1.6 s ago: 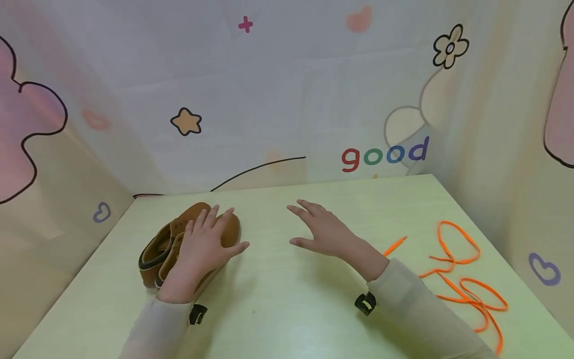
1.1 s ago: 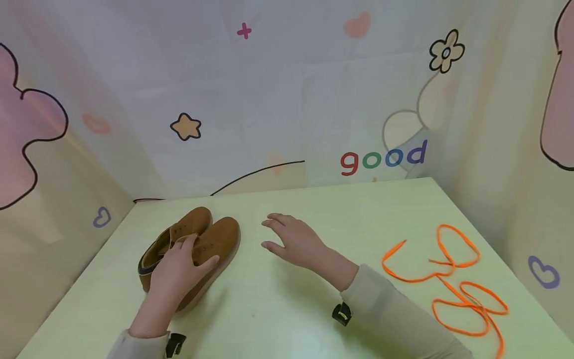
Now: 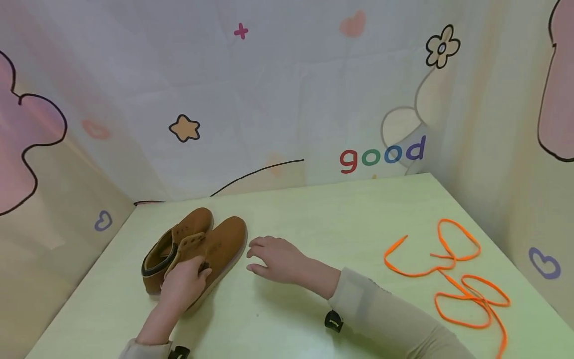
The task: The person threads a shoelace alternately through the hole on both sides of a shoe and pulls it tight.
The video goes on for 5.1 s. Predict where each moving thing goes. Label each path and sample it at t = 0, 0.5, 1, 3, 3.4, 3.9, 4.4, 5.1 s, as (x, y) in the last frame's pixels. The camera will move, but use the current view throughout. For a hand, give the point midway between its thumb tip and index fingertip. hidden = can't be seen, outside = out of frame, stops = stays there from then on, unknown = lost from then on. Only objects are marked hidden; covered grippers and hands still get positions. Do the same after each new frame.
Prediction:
brown shoe: (212, 257) (235, 250) (254, 245) (299, 242) stops
orange shoelace: (441, 255) (441, 255) (441, 255) (416, 266) (400, 229) (398, 230) (395, 231) (331, 250)
left hand: (218, 265) (240, 258) (253, 255) (301, 240) stops
right hand: (256, 258) (266, 255) (281, 254) (368, 227) (327, 248) (318, 244) (313, 238) (323, 184)

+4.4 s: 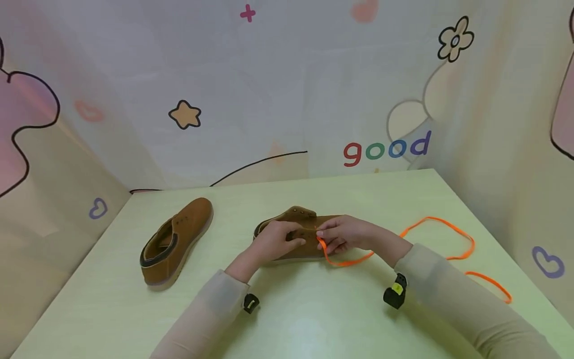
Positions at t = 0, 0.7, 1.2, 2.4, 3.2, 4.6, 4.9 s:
orange shoelace: (410, 229) (343, 248) (330, 223) (338, 250) (334, 247) (321, 244) (324, 252)
left hand: (307, 235) (307, 236) (307, 236) (298, 206) (298, 206) (299, 208) (299, 224)
right hand: (317, 233) (329, 178) (379, 118) (317, 219) (313, 204) (364, 161) (334, 222)

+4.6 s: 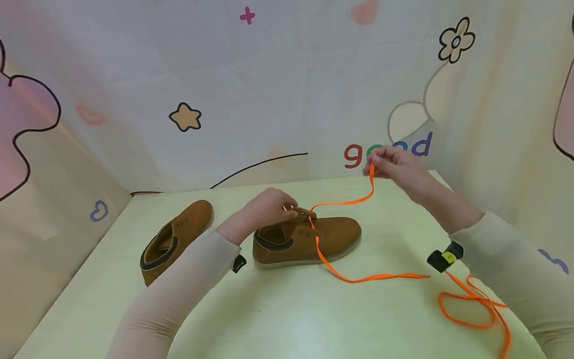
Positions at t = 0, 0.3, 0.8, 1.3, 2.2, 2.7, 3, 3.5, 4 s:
orange shoelace: (321, 246) (324, 254) (325, 258) (326, 252) (316, 237) (319, 246) (319, 246) (321, 250) (320, 237)
left hand: (300, 210) (299, 226) (300, 232) (301, 234) (302, 234) (301, 232) (294, 220) (301, 208) (296, 210)
right hand: (364, 163) (334, 225) (316, 237) (309, 234) (290, 166) (282, 179) unknown

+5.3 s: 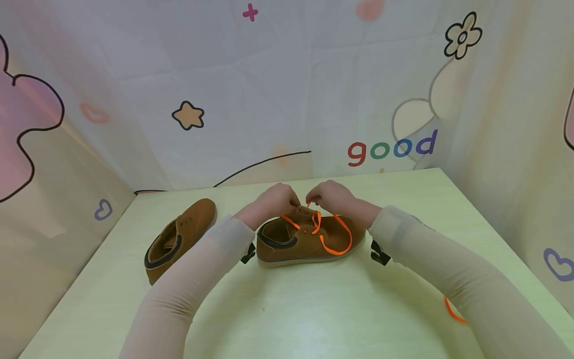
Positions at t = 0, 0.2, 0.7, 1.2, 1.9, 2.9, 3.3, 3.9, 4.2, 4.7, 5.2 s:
orange shoelace: (320, 231) (319, 231) (319, 233) (316, 229) (315, 219) (318, 230) (304, 233) (313, 222) (314, 220) (315, 228) (313, 231)
left hand: (299, 210) (299, 210) (296, 209) (298, 209) (300, 207) (304, 231) (301, 229) (299, 233) (299, 231) (280, 224) (272, 222)
right hand: (313, 200) (311, 205) (311, 213) (303, 198) (319, 150) (308, 222) (305, 226) (306, 203) (323, 165) (344, 219) (332, 242)

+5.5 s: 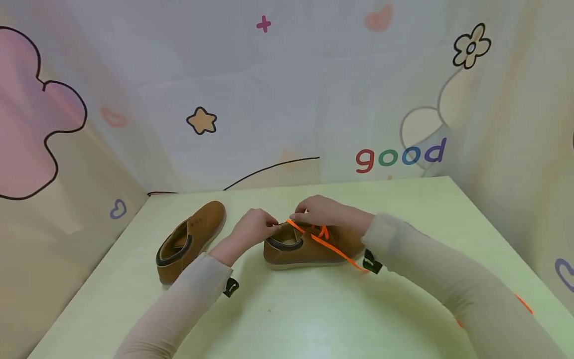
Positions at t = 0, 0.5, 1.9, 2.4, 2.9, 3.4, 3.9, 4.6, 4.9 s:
orange shoelace: (321, 237) (320, 232) (323, 236) (322, 240) (320, 233) (319, 229) (320, 230) (323, 229) (331, 226)
left hand: (284, 226) (283, 228) (306, 215) (305, 215) (304, 215) (306, 216) (300, 214) (284, 240) (293, 242)
right hand: (300, 219) (293, 191) (321, 222) (314, 218) (309, 210) (323, 157) (326, 187) (370, 251) (378, 262)

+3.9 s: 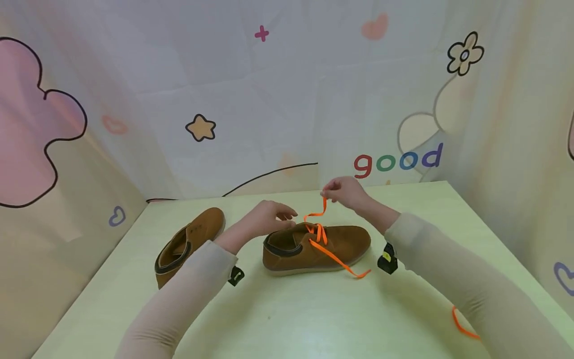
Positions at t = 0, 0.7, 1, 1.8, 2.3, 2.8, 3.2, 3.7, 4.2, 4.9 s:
brown shoe: (315, 249) (316, 248) (322, 246) (350, 238) (388, 229) (414, 221) (424, 217) stops
orange shoelace: (319, 235) (322, 234) (329, 231) (359, 221) (395, 209) (421, 204) (434, 200) stops
left hand: (299, 219) (283, 246) (292, 247) (321, 242) (361, 239) (395, 235) (410, 230) (379, 216) (215, 232) (183, 254)
right hand: (324, 192) (369, 255) (377, 267) (379, 262) (389, 251) (407, 256) (417, 260) (412, 262) (391, 261) (389, 266)

